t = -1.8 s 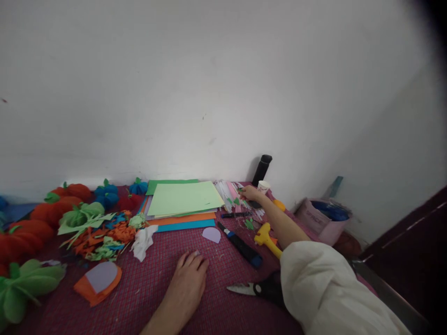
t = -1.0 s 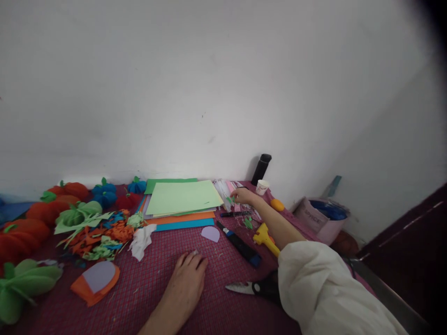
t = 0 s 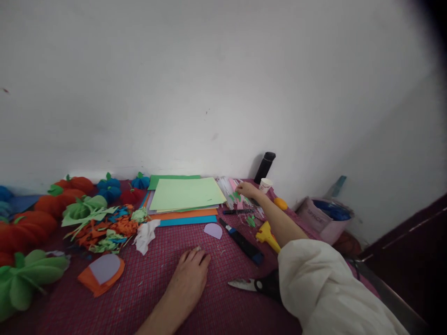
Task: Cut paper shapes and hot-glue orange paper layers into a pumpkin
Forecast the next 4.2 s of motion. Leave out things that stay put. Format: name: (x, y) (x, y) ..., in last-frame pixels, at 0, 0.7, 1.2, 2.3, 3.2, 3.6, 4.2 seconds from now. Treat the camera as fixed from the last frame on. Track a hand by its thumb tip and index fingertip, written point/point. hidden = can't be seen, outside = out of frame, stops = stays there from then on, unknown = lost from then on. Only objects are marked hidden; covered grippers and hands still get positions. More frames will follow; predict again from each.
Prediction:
left hand: (203, 268)/(212, 258) (203, 268)/(212, 258) (203, 269)/(213, 258) (204, 254)/(209, 260) stops

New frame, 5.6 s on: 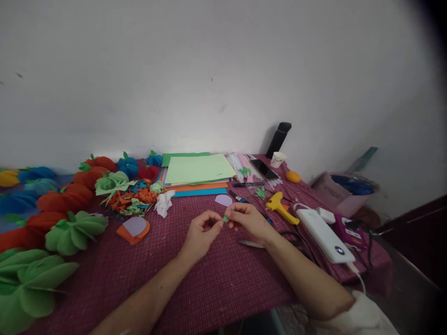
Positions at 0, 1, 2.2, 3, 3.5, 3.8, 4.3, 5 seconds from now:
right hand: (225, 214)/(227, 218) (224, 218)/(225, 220) (224, 220)/(224, 222) (225, 223)/(225, 226) (227, 226)/(226, 228) (226, 226)/(226, 227) (228, 227)/(227, 229) (226, 225)/(225, 225)

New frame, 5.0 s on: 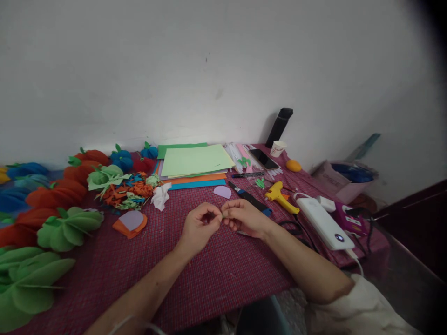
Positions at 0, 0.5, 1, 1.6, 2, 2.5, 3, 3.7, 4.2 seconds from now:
small green paper piece: (222, 215) (224, 214) (222, 211) (220, 213) (221, 211) (219, 209) (215, 215) (220, 204) (216, 206)
left hand: (219, 217)/(220, 219) (220, 213)/(219, 216) (212, 209)/(216, 210) (218, 208)/(218, 216) (219, 210)/(216, 218) (215, 209)/(214, 214) (216, 212)/(215, 217) (219, 212)/(220, 218) (217, 210)/(218, 213)
right hand: (224, 217)/(223, 217) (223, 214)/(222, 214) (223, 211)/(222, 210) (221, 210)/(220, 207) (225, 205)/(224, 206) (220, 214)/(216, 206) (220, 211)/(216, 211) (219, 209)/(218, 205) (218, 207)/(218, 209)

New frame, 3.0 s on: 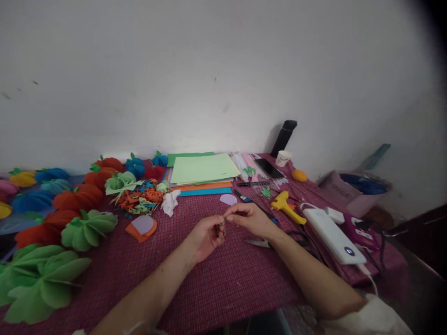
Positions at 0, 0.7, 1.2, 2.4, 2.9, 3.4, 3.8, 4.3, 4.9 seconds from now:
small green paper piece: (223, 221) (228, 212) (224, 214) hidden hidden hidden hidden (212, 208) (217, 209)
dark green paper sheet: (189, 154) (189, 154) (189, 154) (189, 154) (189, 154) (179, 140) (182, 141) (182, 127) (212, 183)
pale green paper sheet: (205, 168) (205, 168) (205, 168) (205, 168) (205, 168) (190, 162) (196, 162) (219, 164) (219, 164)
left hand: (224, 219)/(222, 224) (226, 219)/(227, 225) (224, 217)/(225, 220) (213, 213)/(214, 216) (211, 210)/(215, 212) (214, 212)/(217, 212) (214, 213)/(214, 215) (212, 211)/(211, 214) (210, 205)/(209, 206)
right hand: (228, 218)/(224, 217) (227, 216)/(225, 212) (225, 214)/(225, 216) (167, 173)/(168, 169) (165, 164)/(167, 160) (178, 136)/(180, 135) (190, 129)/(189, 130) (213, 110)/(205, 123) (235, 198)/(233, 199)

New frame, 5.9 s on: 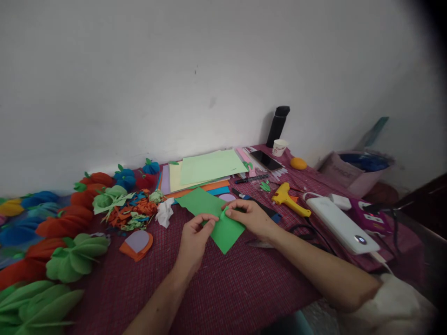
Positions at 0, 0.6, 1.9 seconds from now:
small green paper piece: (223, 215) (222, 215) (205, 199)
dark green paper sheet: (212, 215) (215, 214) (184, 203)
left hand: (216, 221)/(217, 220) (214, 220)/(211, 212) (167, 207)/(190, 198)
right hand: (225, 212)/(226, 215) (228, 214)/(228, 215) (207, 195)/(209, 195)

